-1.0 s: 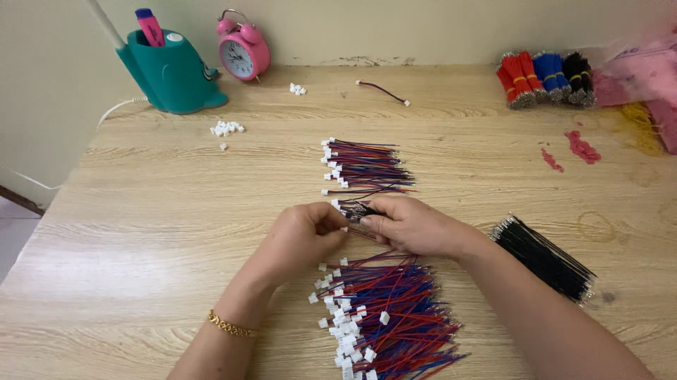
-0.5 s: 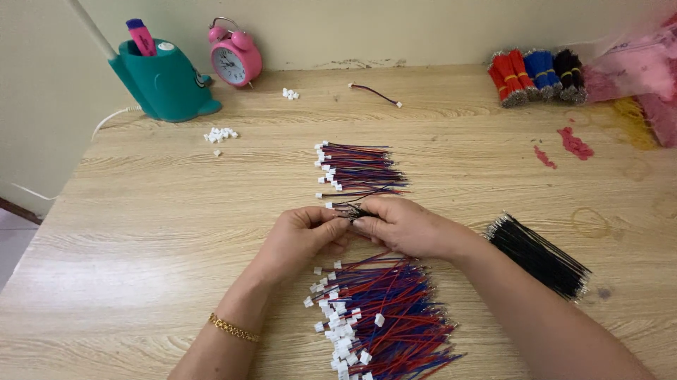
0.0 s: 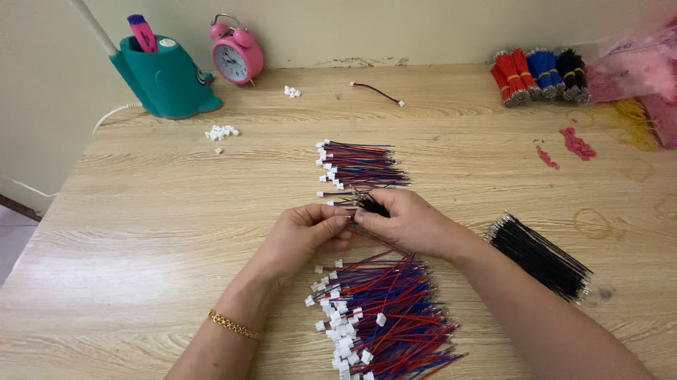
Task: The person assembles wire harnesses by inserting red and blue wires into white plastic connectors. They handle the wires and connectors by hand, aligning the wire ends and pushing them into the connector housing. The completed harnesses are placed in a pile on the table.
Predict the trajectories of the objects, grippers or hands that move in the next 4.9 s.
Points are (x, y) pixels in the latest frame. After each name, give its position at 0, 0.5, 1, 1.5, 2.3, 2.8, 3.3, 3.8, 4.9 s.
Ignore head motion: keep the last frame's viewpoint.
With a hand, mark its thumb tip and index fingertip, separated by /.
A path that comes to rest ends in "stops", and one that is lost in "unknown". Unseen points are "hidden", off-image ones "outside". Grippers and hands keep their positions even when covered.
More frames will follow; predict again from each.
small bunch of black wires: (372, 206) (374, 203) (373, 203) (371, 205) (372, 201) (372, 202) (370, 204) (370, 204) (386, 178)
left hand: (346, 220)/(349, 217) (338, 215)/(343, 204) (340, 216)/(345, 204) (341, 214)/(342, 204) (335, 212)/(337, 202) (336, 215)/(338, 204) (337, 213)/(340, 204) (336, 215)/(337, 203) (340, 223)/(346, 209)
right hand: (350, 211)/(355, 217) (350, 213)/(353, 216) (358, 220)/(358, 215) (354, 216)/(367, 218) (356, 213)/(359, 212) (356, 211)/(364, 212) (354, 214)/(363, 215) (357, 208)/(365, 212) (379, 184)/(374, 198)

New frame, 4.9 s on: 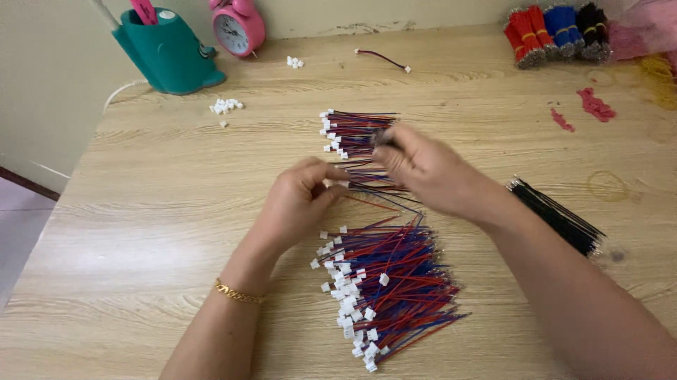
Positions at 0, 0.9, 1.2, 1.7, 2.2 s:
small bunch of black wires: (387, 139) (381, 154) (387, 152) (383, 170) (382, 165)
red and blue wire harness with white connector: hidden (383, 213) (386, 198) (364, 184) (365, 184)
left hand: (344, 190)/(350, 176) (353, 223)/(355, 213) (355, 206)/(358, 196) (350, 182)/(353, 179) (352, 186)/(355, 182)
right hand: (380, 145)/(376, 161) (365, 165)/(374, 178) (373, 167)/(381, 174) (358, 182)/(368, 190) (359, 175)/(364, 184)

